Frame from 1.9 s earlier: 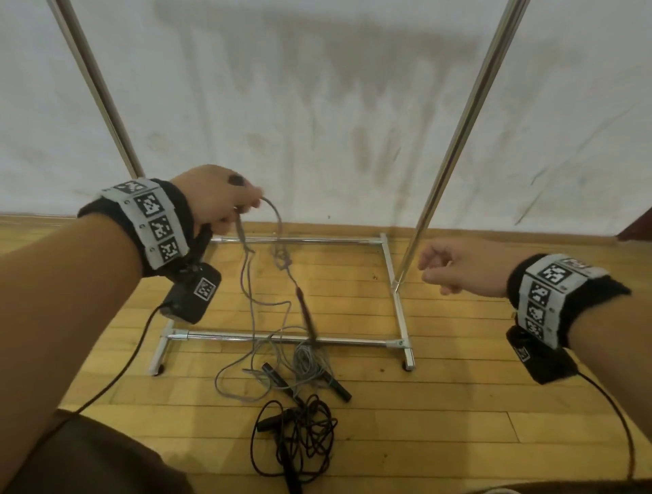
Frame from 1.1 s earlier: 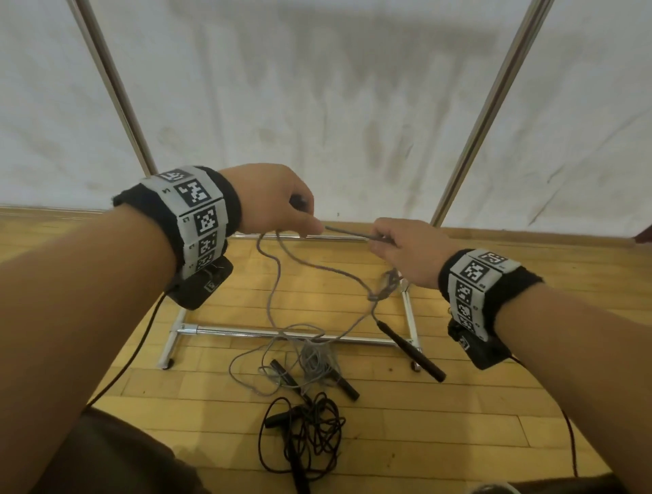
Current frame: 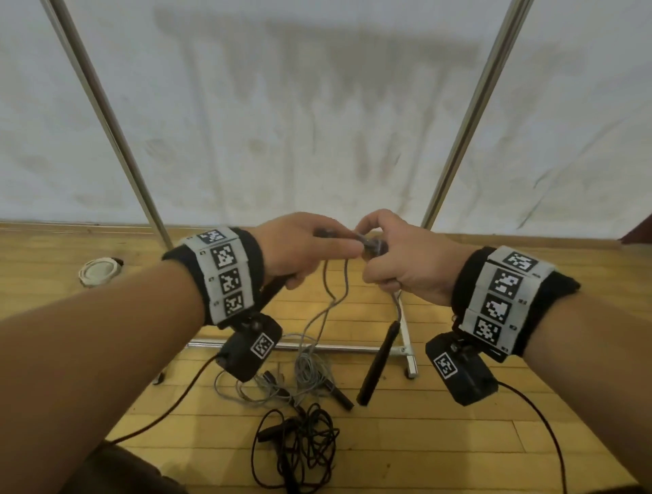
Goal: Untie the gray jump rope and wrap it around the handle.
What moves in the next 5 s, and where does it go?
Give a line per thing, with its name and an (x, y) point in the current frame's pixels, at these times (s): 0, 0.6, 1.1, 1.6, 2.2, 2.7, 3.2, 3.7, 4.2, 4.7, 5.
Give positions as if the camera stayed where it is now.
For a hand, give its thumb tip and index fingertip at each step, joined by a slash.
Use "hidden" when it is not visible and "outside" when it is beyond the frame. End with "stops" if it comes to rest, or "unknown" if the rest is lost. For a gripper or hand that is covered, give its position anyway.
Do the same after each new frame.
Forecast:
gray jump rope with black handles: (338, 285) (325, 268) (338, 267) (344, 266) (344, 260) (346, 259) (332, 238) (332, 249) (319, 248) (318, 223) (287, 209)
left hand: (360, 246)/(359, 245) (330, 214)/(338, 222) (345, 184)/(357, 203) (351, 188)/(362, 206) (343, 184)/(360, 198) (360, 196)/(369, 202) (335, 168)/(346, 169) (347, 201)/(353, 206) (334, 208)/(331, 210) (310, 141)/(314, 166) (246, 102)/(245, 130)
right hand: (371, 282)/(356, 240) (392, 234)/(383, 245) (372, 231)/(362, 244) (362, 222)/(356, 236) (363, 213)/(354, 237) (366, 200)/(367, 208) (381, 202)/(356, 225) (367, 189)/(344, 209) (341, 203)/(327, 204) (344, 194)/(338, 199) (354, 241)/(354, 245)

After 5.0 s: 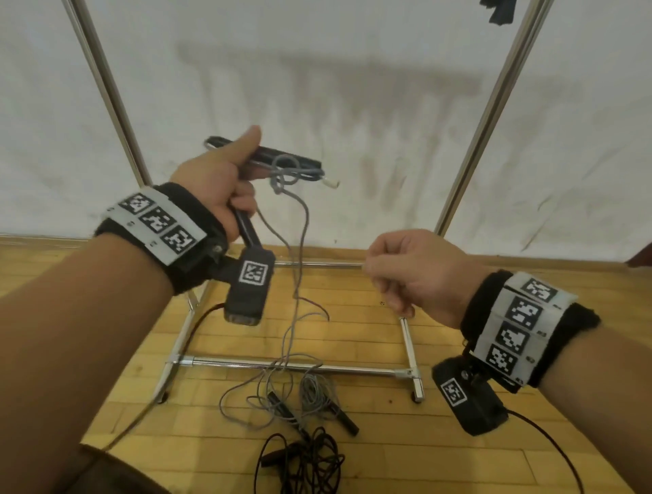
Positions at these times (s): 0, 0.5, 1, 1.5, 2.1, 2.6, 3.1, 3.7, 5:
gray jump rope with black handles: (301, 234) (323, 252) (322, 245) (338, 236) (344, 252) (320, 275) (336, 272) (323, 287) (333, 278)
left hand: (264, 135)/(263, 161) (316, 178)/(316, 201) (299, 163)/(304, 186) (299, 163)/(307, 176) (325, 223)/(322, 198) (306, 194)/(309, 209) (322, 177)/(331, 192) (314, 198)/(332, 187) (347, 241)/(350, 252)
right hand: (366, 268)/(366, 271) (346, 231)/(336, 246) (348, 231)/(339, 239) (373, 209)/(360, 208) (398, 216)/(376, 201) (399, 231)/(374, 229) (343, 277)/(339, 286) (342, 322)/(327, 322) (406, 205)/(391, 214)

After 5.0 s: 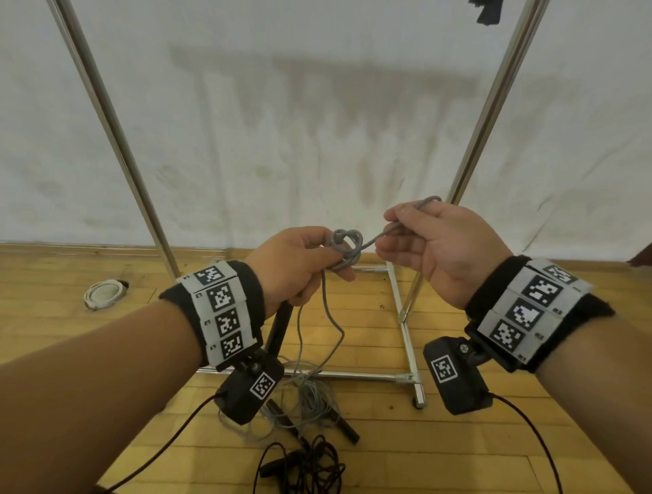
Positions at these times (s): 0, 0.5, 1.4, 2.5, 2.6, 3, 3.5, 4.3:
gray jump rope with black handles: (328, 285) (324, 284) (318, 271) (304, 272) (304, 282) (297, 270) (304, 277) (300, 283)
left hand: (342, 247)/(346, 258) (334, 232)/(341, 242) (334, 228)/(342, 220) (340, 241)/(332, 238) (344, 241)/(340, 242) (302, 198)/(308, 210) (317, 231)/(320, 233) (326, 233)/(323, 249)
right hand: (402, 210)/(387, 218) (372, 231)/(368, 265) (356, 235)/(349, 255) (362, 233)/(350, 256) (356, 231)/(345, 254) (348, 244)/(340, 261) (340, 241)/(344, 261) (329, 222)/(345, 278)

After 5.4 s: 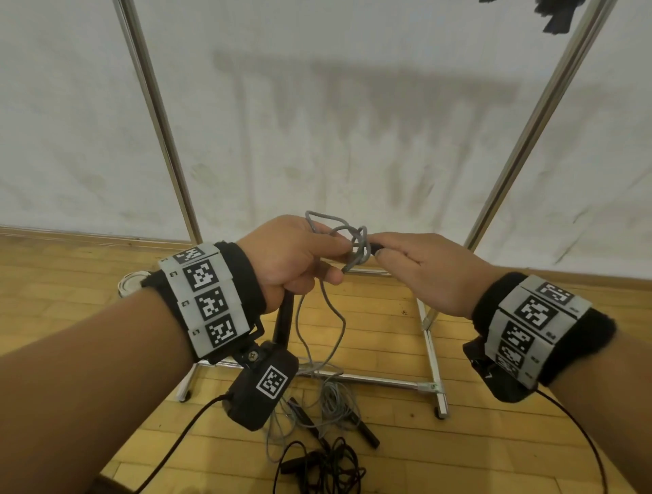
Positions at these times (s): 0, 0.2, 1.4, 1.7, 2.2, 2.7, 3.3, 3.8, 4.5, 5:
gray jump rope with black handles: (328, 285) (325, 285) (319, 292) (319, 281) (312, 277) (317, 269) (356, 302) (344, 278) (352, 270) (341, 317)
left hand: (344, 247)/(349, 252) (342, 245)/(347, 248) (350, 238)/(355, 261) (310, 209)/(320, 232) (314, 205)/(294, 217) (302, 193)/(302, 212) (347, 253)/(367, 236) (364, 260)/(361, 267) (356, 277)/(349, 284) (381, 288)/(366, 275)
right hand: (377, 244)/(353, 246) (370, 250)/(364, 248) (343, 261)/(348, 265) (358, 270)/(365, 281) (373, 257)/(383, 273) (373, 279)/(384, 297) (402, 257)/(396, 277) (430, 240)/(432, 257) (478, 230)/(465, 237) (363, 257)/(368, 279)

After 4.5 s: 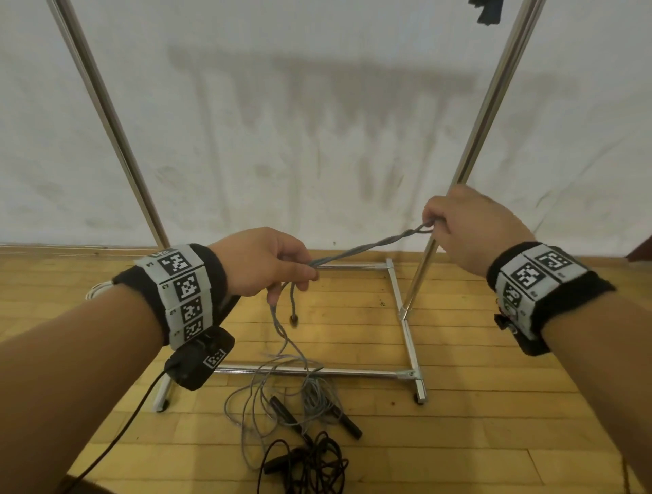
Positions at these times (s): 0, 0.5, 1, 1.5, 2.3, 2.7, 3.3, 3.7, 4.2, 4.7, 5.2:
gray jump rope with black handles: (316, 265) (305, 312) (311, 288) (297, 227) (307, 290) (305, 284) (319, 309) (340, 207) (327, 251) (333, 276) (329, 283)
left hand: (319, 271)/(313, 279) (344, 281)/(329, 269) (307, 266)/(305, 260) (236, 240)/(223, 235) (340, 283)/(335, 272) (315, 254)/(313, 255) (320, 270)/(346, 277) (271, 214)/(296, 219) (257, 177)/(264, 151) (322, 296)/(320, 275) (330, 305)/(312, 308)
right hand: (436, 218)/(425, 226) (322, 251)/(330, 273) (387, 206)/(378, 211) (456, 234)/(452, 244) (349, 205)/(343, 211) (382, 233)/(386, 248) (352, 280)/(339, 280) (406, 201)/(414, 221) (323, 224)/(306, 270) (341, 238)/(363, 268) (332, 251)/(353, 277)

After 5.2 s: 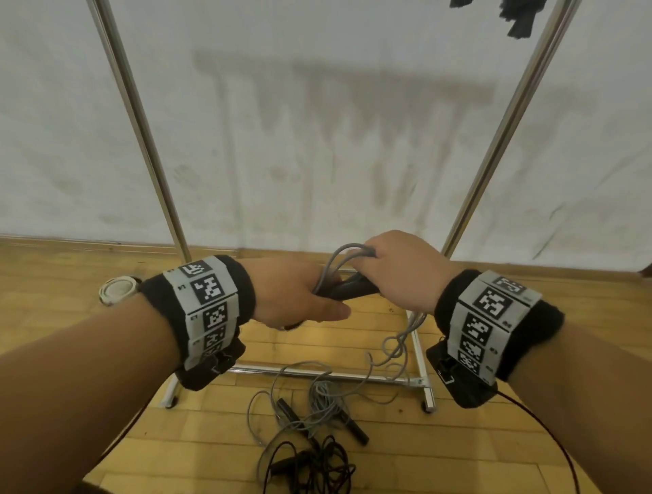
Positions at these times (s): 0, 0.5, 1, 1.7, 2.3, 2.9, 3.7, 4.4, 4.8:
gray jump rope with black handles: (348, 286) (341, 286) (340, 295) (338, 286) (347, 287) (358, 267) (362, 236) (380, 277) (345, 248)
left hand: (350, 308)/(331, 310) (347, 322)/(335, 311) (331, 318)/(327, 319) (347, 308)/(342, 273) (349, 302)/(332, 294) (366, 280)/(336, 281) (374, 253)/(345, 254) (390, 302)/(368, 278) (349, 258)/(323, 256)
right hand: (353, 255)/(372, 281) (336, 246)/(349, 268) (385, 249)/(400, 265) (342, 255)/(353, 277) (393, 261)/(384, 264) (368, 269)/(370, 293) (367, 252)/(366, 280) (379, 236)/(385, 261) (351, 300)/(359, 314)

